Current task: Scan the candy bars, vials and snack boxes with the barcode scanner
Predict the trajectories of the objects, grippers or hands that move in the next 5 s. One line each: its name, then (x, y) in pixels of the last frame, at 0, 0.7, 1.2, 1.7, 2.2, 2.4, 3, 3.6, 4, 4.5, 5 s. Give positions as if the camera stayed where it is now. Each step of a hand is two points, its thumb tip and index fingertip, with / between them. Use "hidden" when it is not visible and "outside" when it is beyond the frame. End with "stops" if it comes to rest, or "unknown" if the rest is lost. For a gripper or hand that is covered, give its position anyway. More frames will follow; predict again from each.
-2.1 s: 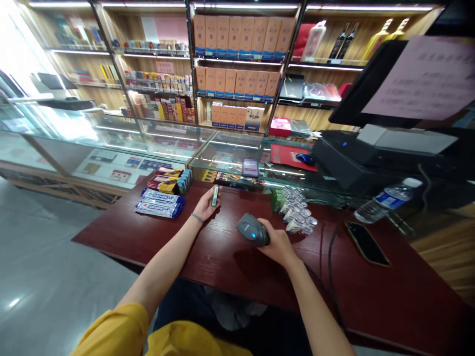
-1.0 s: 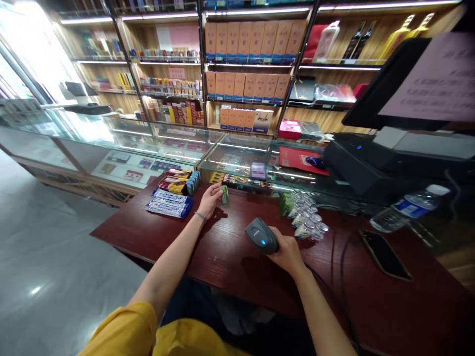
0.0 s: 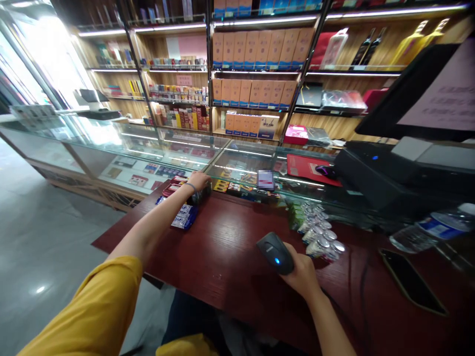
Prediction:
gray handheld barcode scanner: (275, 254) (276, 252) (314, 255) (352, 272) (348, 270) (334, 259) (273, 245) (272, 252) (275, 251) stops
small green candy box: hidden hidden hidden (299, 220) (294, 224) (272, 218) (234, 208) (234, 208) (225, 195) (208, 189) (208, 187)
left hand: (207, 185)/(211, 183) (208, 183)/(213, 180) (262, 206)/(265, 197) (297, 226)/(303, 213) (295, 226)/(294, 217) (271, 214)/(270, 205) (233, 201)/(235, 197) (233, 201)/(236, 197) (226, 194)/(227, 185) (206, 188)/(210, 185) (204, 187)/(208, 184)
right hand: (282, 263)/(278, 245) (284, 264)/(278, 244) (316, 267)/(317, 247) (353, 285)/(354, 268) (349, 283)/(350, 266) (334, 273)/(336, 254) (278, 257)/(277, 235) (279, 264)/(274, 246) (280, 262)/(278, 246) stops

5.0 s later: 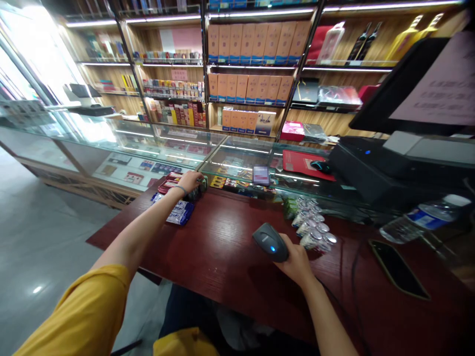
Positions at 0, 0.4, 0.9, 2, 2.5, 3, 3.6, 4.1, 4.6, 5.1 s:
gray handheld barcode scanner: (271, 243) (272, 242) (305, 240) (342, 257) (283, 231) (254, 248) (257, 246) (261, 247) stops
small green candy box: hidden hidden hidden (286, 211) (228, 206) (221, 203) (223, 204) (206, 185) stops
left hand: (200, 183)/(204, 180) (201, 183)/(204, 180) (246, 193)/(250, 190) (285, 212)/(287, 207) (227, 198)/(225, 195) (220, 197)/(224, 194) (222, 197)/(222, 192) (206, 189)/(208, 184) (200, 186)/(203, 183) (201, 185)/(204, 180)
right hand: (275, 254)/(273, 238) (277, 254)/(275, 237) (305, 253)/(309, 233) (338, 269)/(344, 254) (283, 242)/(286, 229) (261, 259)/(258, 243) (264, 258)/(260, 242) (267, 258)/(264, 241) stops

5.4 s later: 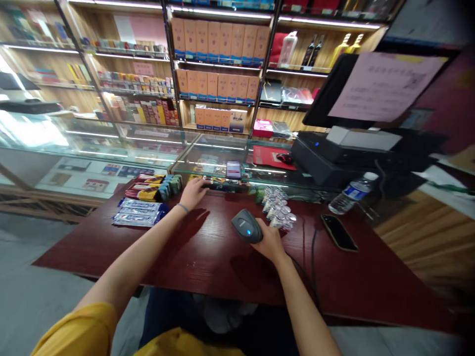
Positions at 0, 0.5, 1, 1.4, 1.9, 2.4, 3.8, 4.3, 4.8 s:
gray handheld barcode scanner: (247, 226) (287, 232) (297, 231) (274, 220) (239, 224) (233, 238) (236, 233) (237, 233) (250, 223)
small green candy box: hidden (260, 194) (259, 199) (227, 200) (199, 200) (198, 200) (172, 184) (173, 185) hidden
left hand: (207, 188)/(210, 184) (254, 201)/(259, 187) (260, 202)/(262, 198) (225, 195)/(222, 191) (199, 193)/(201, 190) (198, 193)/(202, 190) (176, 188)/(174, 184) (176, 188)/(172, 185) (181, 189)/(178, 185)
right hand: (250, 236)/(250, 223) (287, 243)/(290, 228) (296, 240)/(301, 232) (273, 229)/(277, 216) (244, 233)/(242, 218) (240, 246)/(234, 235) (244, 241)/(239, 226) (244, 242)/(239, 226) (254, 232)/(252, 218)

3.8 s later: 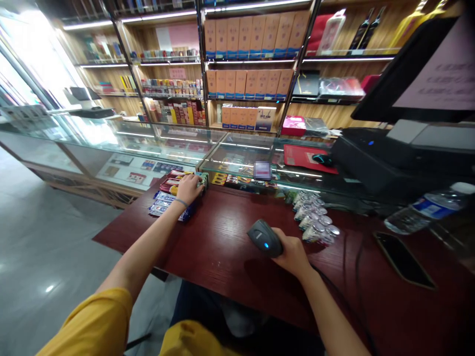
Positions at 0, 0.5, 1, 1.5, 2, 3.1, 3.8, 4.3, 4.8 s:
gray handheld barcode scanner: (265, 239) (265, 239) (281, 230) (330, 239) (354, 249) (273, 232) (266, 242) stops
small green candy box: hidden hidden hidden (292, 197) (293, 192) (230, 200) (230, 198) (218, 190) (199, 185)
left hand: (204, 186)/(202, 182) (204, 186)/(201, 183) (209, 187)/(206, 183) (271, 199)/(275, 196) (292, 197)/(294, 189) (230, 194)/(232, 192) (229, 194)/(230, 190) (220, 186)/(217, 182) (200, 188)/(197, 180)
right hand: (274, 249)/(268, 232) (273, 250)/(268, 232) (286, 241)/(285, 226) (332, 252)/(334, 234) (353, 261)/(356, 247) (276, 243)/(277, 224) (273, 253)/(269, 235) (275, 251)/(272, 234) (276, 250)/(271, 234)

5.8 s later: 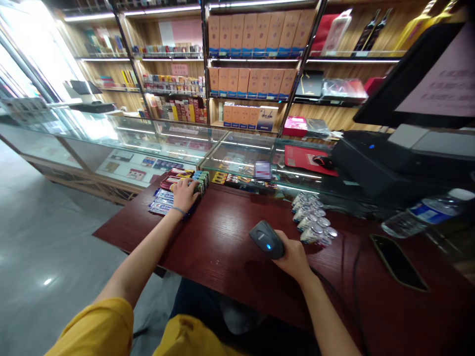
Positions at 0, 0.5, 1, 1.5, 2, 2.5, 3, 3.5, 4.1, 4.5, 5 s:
gray handheld barcode scanner: (267, 241) (267, 240) (280, 239) (353, 276) (376, 287) (332, 254) (269, 226) (264, 235) (269, 235) stops
small clear vial with silver cap: hidden hidden hidden hidden (310, 231) (275, 216) (226, 195) (228, 195) (218, 192) (217, 192) (216, 184)
left hand: (199, 192)/(199, 184) (197, 191)/(199, 183) (214, 193)/(214, 182) (286, 224)/(290, 210) (314, 240)/(322, 229) (274, 218)/(270, 200) (225, 192)/(229, 189) (226, 191)/(230, 189) (220, 195)/(218, 188) (217, 196)/(221, 185) (215, 184)/(219, 181)
right hand: (273, 251)/(270, 235) (273, 251)/(270, 234) (286, 251)/(283, 233) (351, 288)/(354, 266) (374, 301)/(381, 276) (327, 264)/(334, 249) (271, 237)/(273, 220) (270, 246)/(268, 233) stops

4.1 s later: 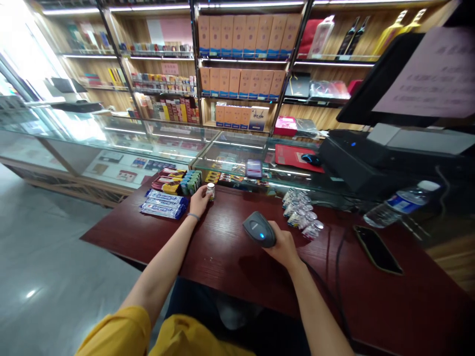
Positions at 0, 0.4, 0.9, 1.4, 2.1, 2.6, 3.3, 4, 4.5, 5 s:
gray handheld barcode scanner: (260, 230) (260, 231) (260, 231) (261, 229) (267, 224) (325, 246) (347, 259) (281, 225) (254, 236) (258, 233)
small clear vial with silver cap: (211, 191) (209, 191) (208, 183) (207, 180) stops
small clear vial with silver cap: hidden hidden hidden hidden hidden hidden (298, 219) (232, 202) (220, 199) (224, 199)
left hand: (213, 194)/(210, 186) (209, 195)/(213, 184) (207, 183)/(211, 180) (204, 176)/(207, 174) (206, 175)/(209, 171) (271, 206)/(275, 196) (298, 224)/(302, 216) (228, 196)/(230, 188) (220, 191)/(226, 190) (221, 192)/(221, 185)
right hand: (263, 240)/(263, 227) (263, 239)/(263, 227) (263, 239)/(262, 227) (263, 239)/(264, 226) (269, 234)/(271, 221) (320, 257)/(326, 242) (342, 272)/(350, 258) (280, 236)/(285, 221) (259, 246)/(256, 231) (262, 244)/(260, 228)

